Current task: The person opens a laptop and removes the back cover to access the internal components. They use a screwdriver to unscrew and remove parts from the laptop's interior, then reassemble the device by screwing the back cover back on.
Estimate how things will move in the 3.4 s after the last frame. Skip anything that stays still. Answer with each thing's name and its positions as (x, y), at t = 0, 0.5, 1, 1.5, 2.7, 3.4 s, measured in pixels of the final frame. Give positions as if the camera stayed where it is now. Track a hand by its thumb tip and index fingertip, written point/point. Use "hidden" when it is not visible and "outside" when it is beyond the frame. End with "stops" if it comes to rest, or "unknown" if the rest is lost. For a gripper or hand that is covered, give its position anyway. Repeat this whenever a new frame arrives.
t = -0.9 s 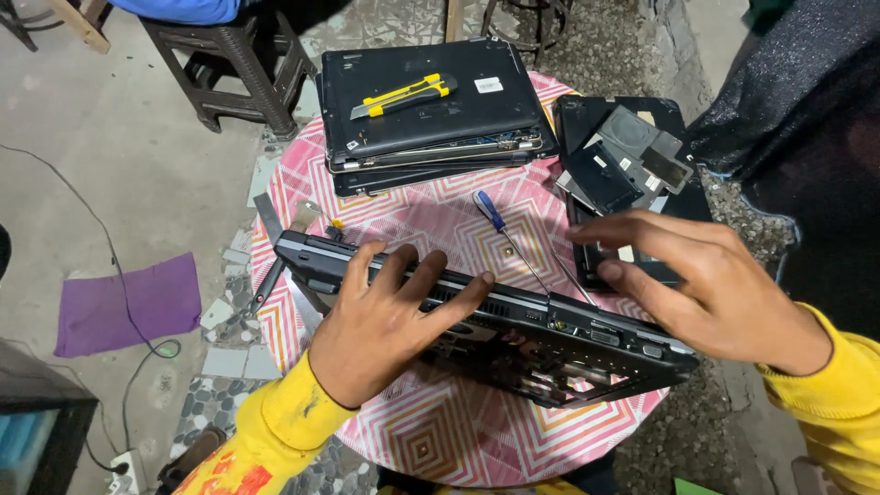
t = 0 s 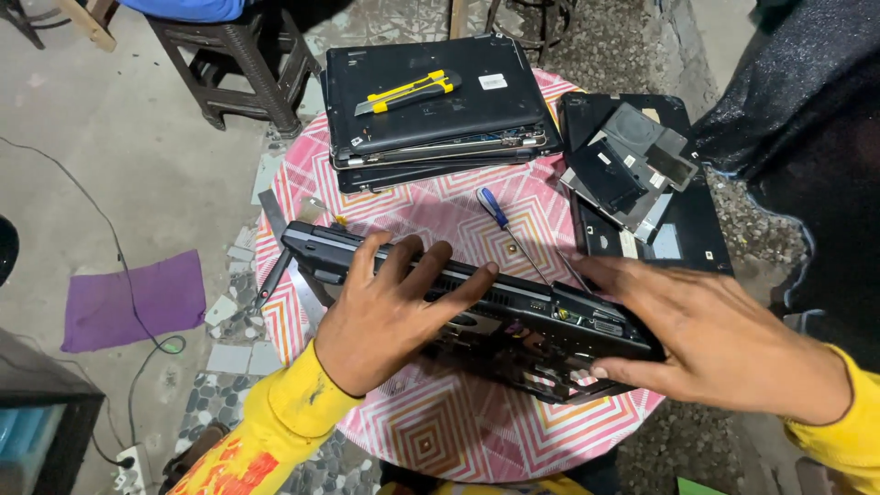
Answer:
black laptop with exposed internals: (474, 325) (483, 323) (491, 318) (453, 300) (379, 380) (476, 448)
left hand: (433, 277)/(488, 270) (395, 321)/(291, 273) (360, 308)/(322, 245) (354, 219)/(323, 197) (339, 254)/(316, 241) (348, 463)/(325, 458)
right hand: (598, 369)/(581, 271) (607, 361)/(596, 293) (599, 373)/(602, 319) (524, 410)/(534, 372) (476, 455)/(447, 453) (584, 447)/(592, 421)

